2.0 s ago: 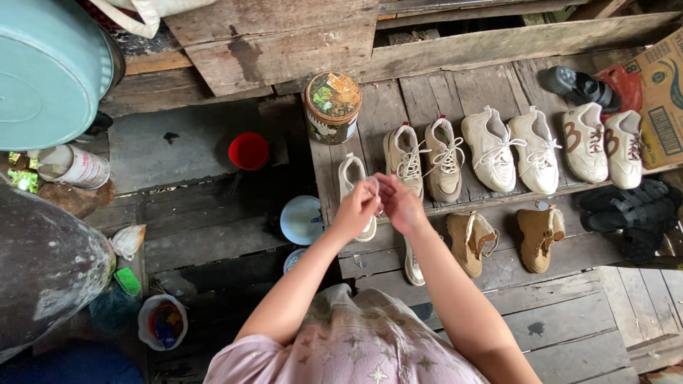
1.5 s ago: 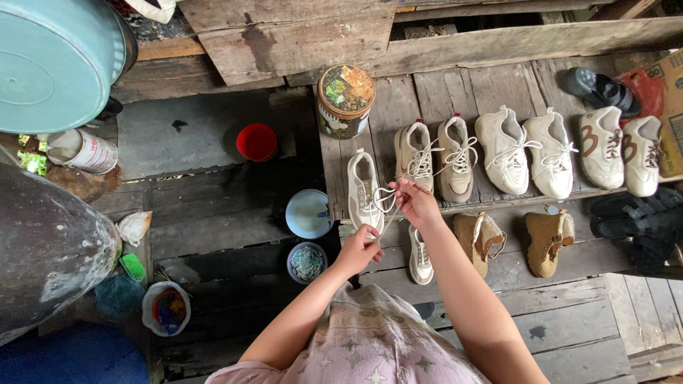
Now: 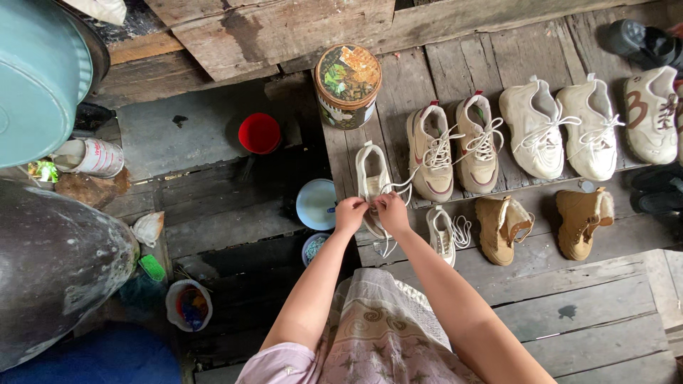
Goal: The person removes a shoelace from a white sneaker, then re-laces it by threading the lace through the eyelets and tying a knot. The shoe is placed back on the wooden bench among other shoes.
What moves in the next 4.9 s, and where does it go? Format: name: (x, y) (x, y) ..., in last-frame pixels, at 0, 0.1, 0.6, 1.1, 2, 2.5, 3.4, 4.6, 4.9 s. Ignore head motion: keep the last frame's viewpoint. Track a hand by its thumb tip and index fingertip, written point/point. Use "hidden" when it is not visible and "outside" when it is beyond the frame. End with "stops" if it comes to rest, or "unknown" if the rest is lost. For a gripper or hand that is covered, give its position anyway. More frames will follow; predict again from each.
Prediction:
white and grey sneaker: (375, 187) (375, 187) (371, 192) (367, 204) (375, 186) (379, 189) (378, 187) (376, 204) (373, 202)
white shoelace: (391, 197) (390, 198) (382, 199) (369, 224) (378, 189) (388, 197) (392, 195) (405, 176) (399, 172)
left hand: (367, 203)/(364, 202) (368, 204)/(365, 202) (356, 199)/(361, 199) (325, 202)/(332, 216) (371, 199)/(373, 195) (382, 200)/(381, 201) (385, 199)/(383, 202) (403, 163)/(413, 170) (386, 171)/(386, 158)
right hand: (377, 203)/(377, 201) (376, 203)/(377, 202) (378, 214)/(378, 196) (390, 214)/(395, 196) (383, 194)/(391, 185) (393, 197)/(396, 191) (391, 199)/(395, 195) (395, 209)/(387, 199) (392, 202)/(388, 199)

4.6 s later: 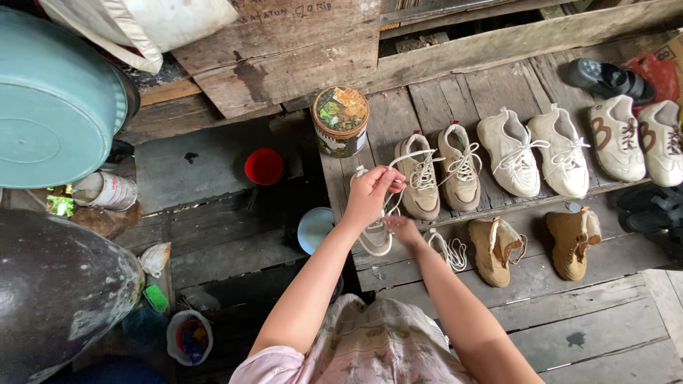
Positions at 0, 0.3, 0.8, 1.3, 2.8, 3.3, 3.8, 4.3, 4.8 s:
white shoelace: (393, 183) (390, 185) (382, 203) (376, 211) (377, 209) (377, 209) (369, 204) (356, 203) (374, 204)
left hand: (390, 172)/(400, 179) (379, 185)/(378, 174) (375, 214)/(379, 209) (363, 228)/(361, 222) (362, 219)/(362, 220) (364, 223)/(363, 219) (337, 202)/(343, 204) (334, 200)/(343, 192) (367, 215)/(367, 206)
right hand: (391, 224)/(384, 215) (388, 217)/(384, 215) (387, 225)/(381, 224) (381, 217)/(378, 212) (371, 215)/(373, 214) (371, 219)/(369, 214) (385, 232)/(384, 215) (380, 215)/(384, 206) (379, 216)/(385, 214)

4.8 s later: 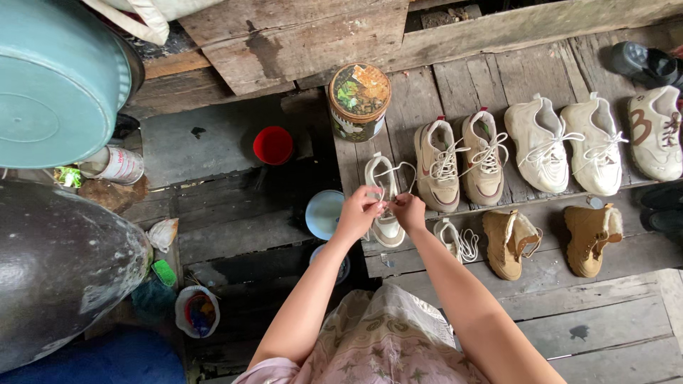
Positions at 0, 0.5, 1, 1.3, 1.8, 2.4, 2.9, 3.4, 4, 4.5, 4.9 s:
white shoelace: (388, 192) (394, 192) (396, 192) (395, 193) (396, 193) (408, 180) (422, 182) (409, 189) (405, 195) (396, 197) (393, 198)
left hand: (380, 204)/(380, 194) (392, 200)/(388, 199) (390, 196)/(387, 198) (389, 196)/(387, 198) (393, 201)/(393, 199) (401, 216)/(403, 208) (407, 206)/(404, 202) (409, 227)/(409, 221) (381, 203)/(371, 195) (376, 199)/(373, 200) (375, 201)/(374, 203)
right hand: (390, 203)/(396, 202) (397, 204)/(398, 202) (396, 205)/(397, 204) (398, 206)/(397, 204) (400, 201)/(398, 200) (444, 155)/(438, 160) (471, 138)/(474, 132) (421, 187)/(417, 186) (407, 189)/(404, 188) (388, 200)/(388, 198) (384, 201)/(384, 199)

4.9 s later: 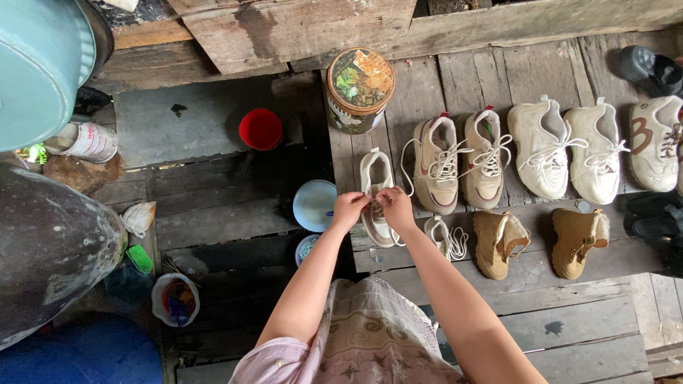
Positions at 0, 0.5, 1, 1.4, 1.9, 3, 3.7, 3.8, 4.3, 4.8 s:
white shoelace: (390, 194) (387, 193) (359, 198) (368, 209) (389, 194) (397, 194) (424, 172) (421, 176) (415, 188) (404, 187)
left hand: (370, 196)/(368, 198) (367, 200)/(366, 197) (311, 180)/(312, 190) (354, 190)/(357, 191) (384, 190)/(383, 189) (392, 194)/(394, 193) (402, 205)/(404, 198) (405, 207)/(405, 203) (418, 233)/(412, 233) (392, 220)/(390, 210)
right hand: (379, 198)/(379, 195) (376, 200)/(375, 195) (397, 212)/(386, 195) (387, 195)/(393, 191) (396, 195)/(397, 190) (402, 190)/(399, 191) (490, 135)/(486, 136) (475, 141)/(477, 136) (430, 183)/(427, 182) (418, 182)/(419, 178)

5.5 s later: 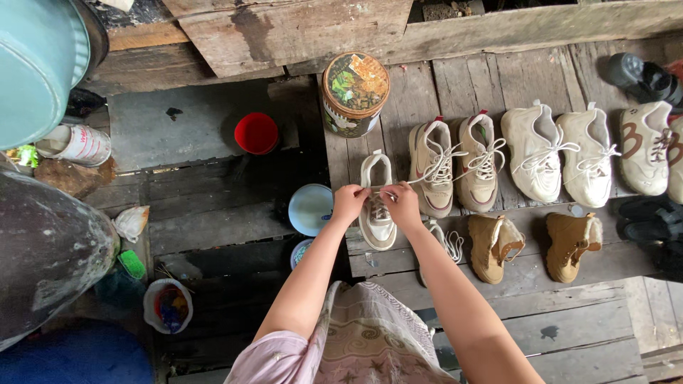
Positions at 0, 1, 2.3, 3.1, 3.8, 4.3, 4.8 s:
left hand: (369, 189)/(365, 194) (367, 192)/(369, 193) (379, 192)/(381, 172) (379, 202)/(389, 194) (346, 207)/(353, 203) (374, 201)/(367, 195) (369, 194)/(368, 196)
right hand: (383, 196)/(383, 190) (375, 196)/(374, 191) (391, 178)/(387, 176) (389, 178)/(384, 177) (467, 178)/(460, 177) (390, 193)/(394, 173) (409, 186)/(411, 187)

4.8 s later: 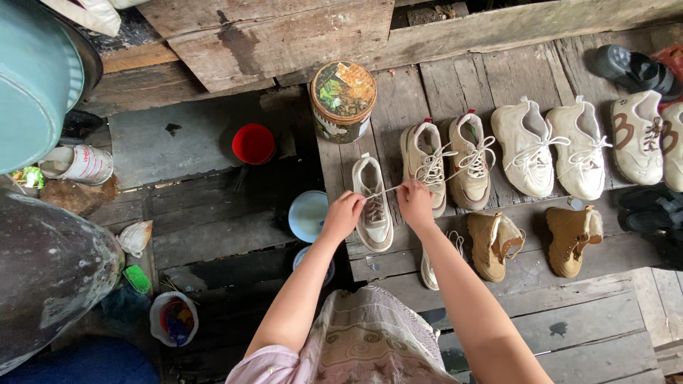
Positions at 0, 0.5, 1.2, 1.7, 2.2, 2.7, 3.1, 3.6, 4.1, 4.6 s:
white and grey sneaker: (371, 204) (371, 204) (371, 204) (371, 204) (371, 204) (371, 204) (371, 204) (374, 206) (389, 238) (397, 283)
white shoelace: (377, 195) (373, 208) (380, 205) (374, 203) (376, 210) (377, 208) (373, 201) (381, 190) (397, 231) (401, 275)
left hand: (363, 200)/(361, 201) (363, 187)/(369, 192) (383, 199)/(382, 194) (369, 202)/(371, 196) (370, 209)/(371, 204) (372, 207)/(371, 206) (357, 198)/(352, 204) (381, 203)/(370, 183) (395, 244)/(383, 232) (399, 283)/(392, 272)
right hand: (402, 189)/(405, 190) (382, 212)/(380, 205) (384, 199)/(378, 196) (381, 200)/(382, 198) (379, 204)/(378, 206) (381, 202)/(380, 204) (397, 196)/(395, 194) (416, 206)/(416, 199) (452, 236)/(451, 232) (468, 262)/(467, 256)

